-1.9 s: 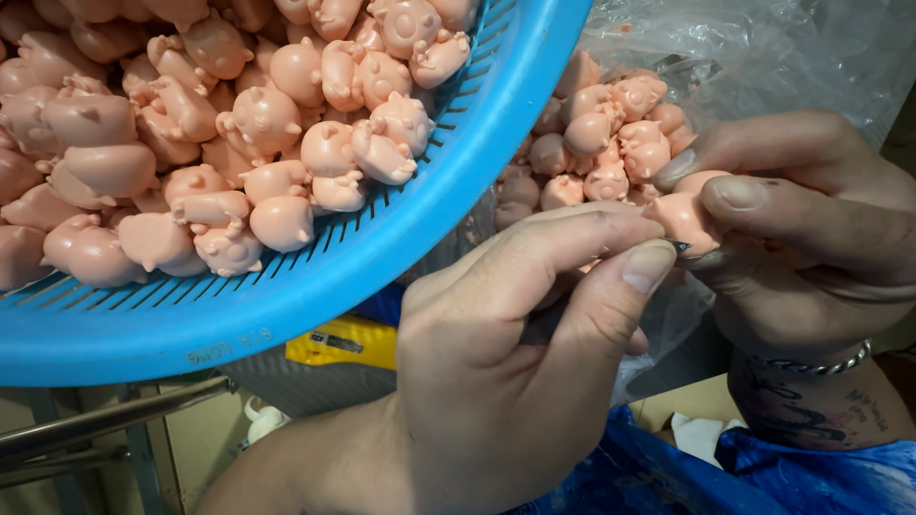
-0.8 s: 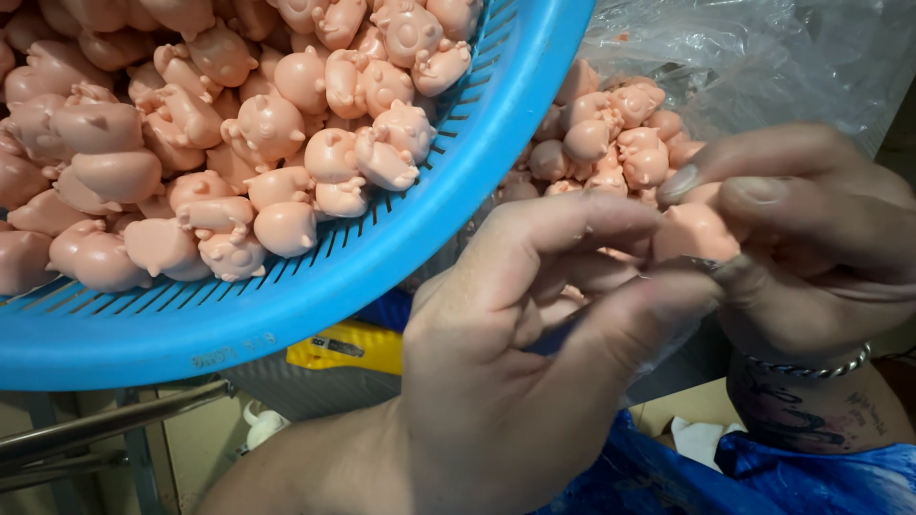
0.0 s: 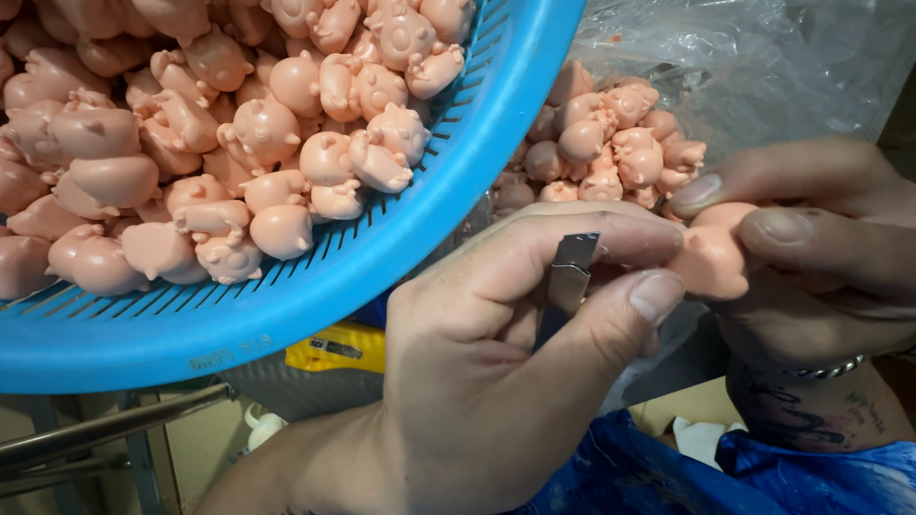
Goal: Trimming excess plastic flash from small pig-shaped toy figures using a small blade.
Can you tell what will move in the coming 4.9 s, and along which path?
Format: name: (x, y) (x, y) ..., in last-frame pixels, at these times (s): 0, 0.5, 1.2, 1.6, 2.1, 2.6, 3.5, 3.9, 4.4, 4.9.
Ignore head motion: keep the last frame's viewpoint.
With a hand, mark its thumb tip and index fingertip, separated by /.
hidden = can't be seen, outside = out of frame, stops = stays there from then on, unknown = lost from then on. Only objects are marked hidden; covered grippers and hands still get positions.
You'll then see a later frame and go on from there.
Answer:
small metal craft knife: (575, 253) (607, 257) (658, 262) (662, 263) (535, 325) (664, 265) (672, 266) (676, 267) (666, 250) (667, 251)
pink plastic pig figure: (713, 252) (719, 258) (678, 245) (679, 247) (670, 265) (684, 264) (731, 230) (716, 249) (699, 256) (698, 258)
pink plastic pig figure: hidden hidden hidden hidden hidden hidden hidden (807, 268) (794, 284) (792, 286)
left hand: (662, 298)/(658, 247) (660, 331)/(665, 255) (624, 269)/(636, 269) (635, 270)/(640, 272) (641, 280)/(647, 282) (634, 275)/(650, 272) (694, 308)/(680, 267) (670, 293)/(654, 259) (650, 274)/(642, 239) (652, 276)/(640, 247)
right hand: (685, 273)/(763, 234) (742, 278)/(743, 202) (684, 284)/(696, 217) (688, 284)/(702, 214) (682, 289)/(680, 228) (695, 284)/(684, 224) (769, 261)/(766, 179) (736, 302)/(710, 178) (701, 293)/(694, 196) (701, 297)/(687, 200)

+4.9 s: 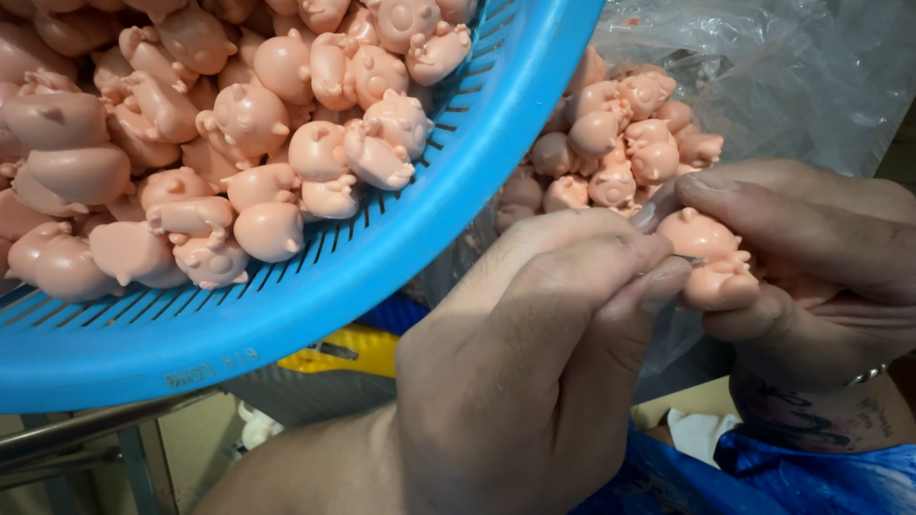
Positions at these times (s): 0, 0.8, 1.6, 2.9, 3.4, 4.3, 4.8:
small metal craft knife: (693, 260) (691, 267) hidden hidden hidden (760, 317) (741, 294)
pink plastic pig figure: (710, 260) (710, 265) (703, 267) (741, 270) (727, 273) (751, 263) (610, 211)
pink plastic pig figure: (811, 292) (816, 290) (805, 291) (833, 282) (820, 283) (825, 267) (791, 205)
left hand: (673, 287)/(662, 255) (667, 294)/(658, 251) (667, 292)/(659, 259) (723, 342)/(742, 309) (737, 364)/(744, 325) (726, 362)/(740, 320) (684, 334)/(677, 317)
right hand: (713, 301)/(700, 198) (716, 305)/(706, 199) (710, 307)/(706, 204) (732, 310)/(720, 198) (729, 305)/(717, 201) (731, 293)/(736, 178) (770, 196)/(820, 83)

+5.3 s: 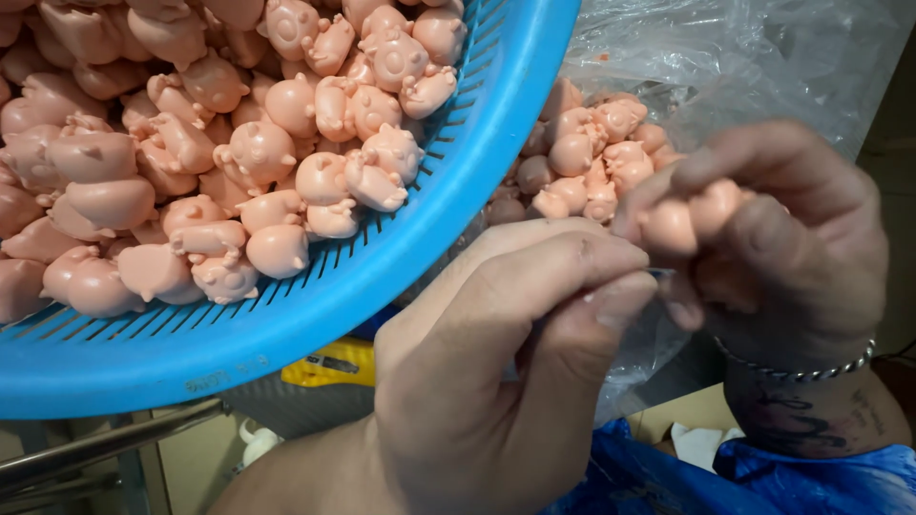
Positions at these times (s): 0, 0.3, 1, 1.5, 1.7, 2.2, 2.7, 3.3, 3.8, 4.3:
small metal craft knife: (658, 270) (697, 310) (671, 272) (664, 269) (668, 267) (670, 267) (665, 272) (666, 272) (659, 262) (665, 267)
pink plastic pig figure: (690, 217) (729, 256) (713, 270) (706, 272) (705, 267) (707, 269) (706, 276) (704, 271) (706, 253) (719, 252)
left hand: (638, 297)/(630, 253) (659, 325)/(655, 286) (653, 298)/(648, 254) (643, 289)/(641, 247) (651, 295)/(643, 252) (646, 287)/(647, 247) (644, 291)/(642, 254) (645, 301)/(643, 255) (638, 279)/(635, 241) (639, 295)/(636, 256)
right hand: (744, 225)/(706, 174) (766, 303)/(726, 201) (763, 300)/(694, 235) (764, 300)/(686, 234) (761, 291)/(683, 231) (766, 297)/(688, 236) (731, 301)/(681, 242) (750, 288)/(677, 234) (734, 282)/(700, 250) (786, 236)/(687, 210)

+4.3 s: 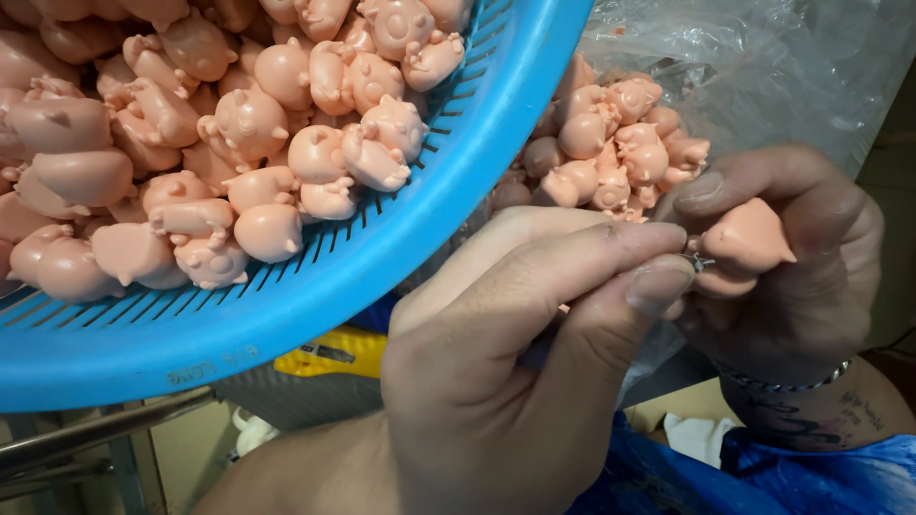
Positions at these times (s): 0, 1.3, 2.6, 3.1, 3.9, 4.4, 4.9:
small metal craft knife: (697, 262) (693, 272) (702, 271) (703, 274) (714, 281) (709, 275) (722, 286)
pink plastic pig figure: (741, 246) (720, 256) (744, 251) stops
pink plastic pig figure: hidden hidden (795, 275) (790, 274) (795, 269) (799, 272) (808, 259)
left hand: (666, 291)/(665, 249) (658, 290)/(658, 240) (664, 290)/(668, 241) (669, 287)/(671, 249) (687, 301)/(681, 247) (679, 297)/(671, 244) (698, 314)/(699, 273)
right hand: (820, 231)/(706, 201) (713, 304)/(742, 201) (749, 306)/(814, 182) (743, 304)/(811, 194) (739, 298)/(793, 183) (748, 303)/(793, 184) (776, 304)/(773, 185)

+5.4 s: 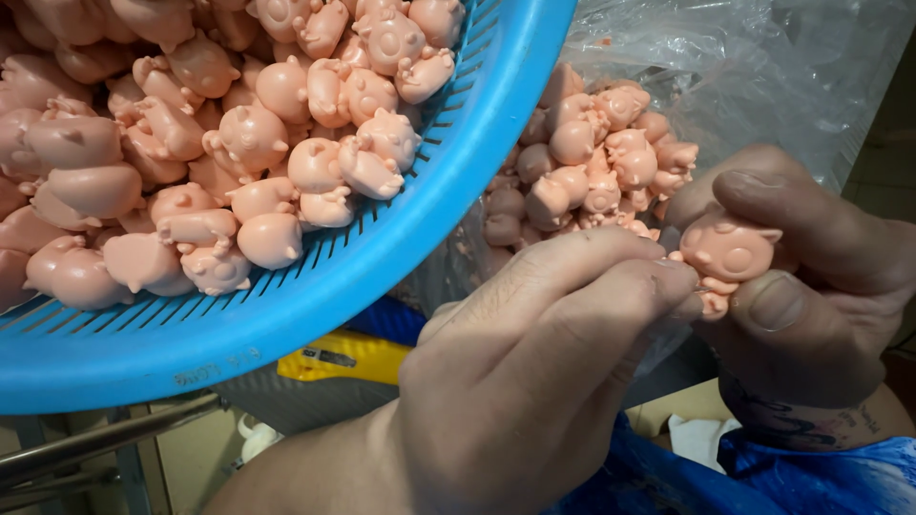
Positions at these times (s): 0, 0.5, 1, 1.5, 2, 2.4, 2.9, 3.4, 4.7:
pink plastic pig figure: (723, 259) (718, 265) (712, 267) (706, 267) (704, 267) (716, 269) (735, 265) (738, 258) (711, 242)
left hand: (686, 312)/(682, 287) (679, 316)/(685, 290) (682, 326)/(686, 299) (684, 347)/(688, 307) (686, 351)/(689, 313) (693, 345)/(697, 306) (661, 335)/(667, 300) (652, 315)/(657, 254) (650, 302)/(645, 265)
right hand: (753, 304)/(736, 191) (765, 300)/(704, 201) (757, 294)/(695, 201) (758, 295)/(686, 198) (761, 286)/(693, 197) (775, 282)/(698, 198) (781, 282)/(774, 182) (800, 295)/(802, 198) (735, 272)/(765, 191)

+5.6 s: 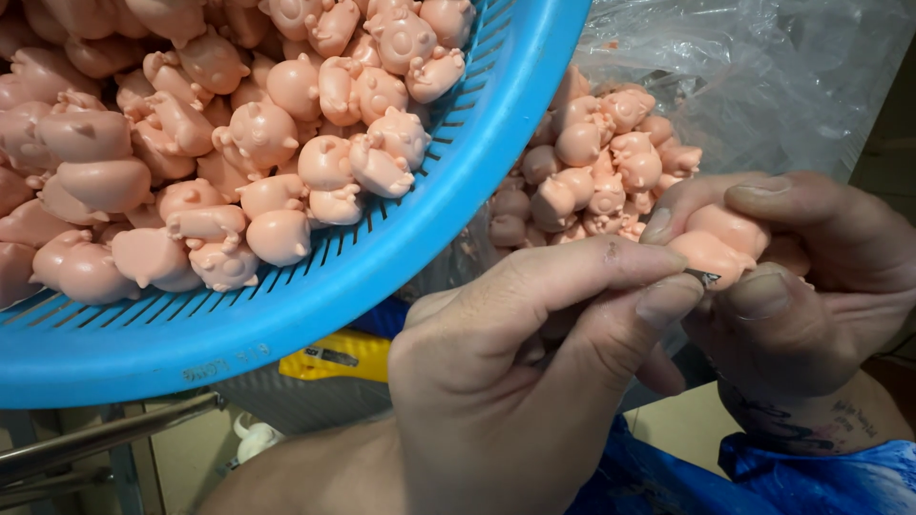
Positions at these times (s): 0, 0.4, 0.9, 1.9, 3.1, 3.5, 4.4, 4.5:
small metal craft knife: (704, 278) (710, 288) (692, 266) (700, 284) (686, 272) (691, 273) stops
left hand: (670, 301)/(666, 262) (676, 303)/(678, 272) (648, 295)/(647, 258) (661, 308)/(668, 270) (647, 294)/(651, 255) (651, 299)/(651, 257) (651, 288)/(641, 266) (655, 285)/(638, 261)
right hand: (750, 290)/(758, 202) (748, 287)/(734, 198) (764, 273)/(729, 181) (765, 280)/(720, 195) (773, 269)/(731, 179) (777, 262)/(729, 180) (774, 260)/(741, 171) (775, 264)/(741, 175)

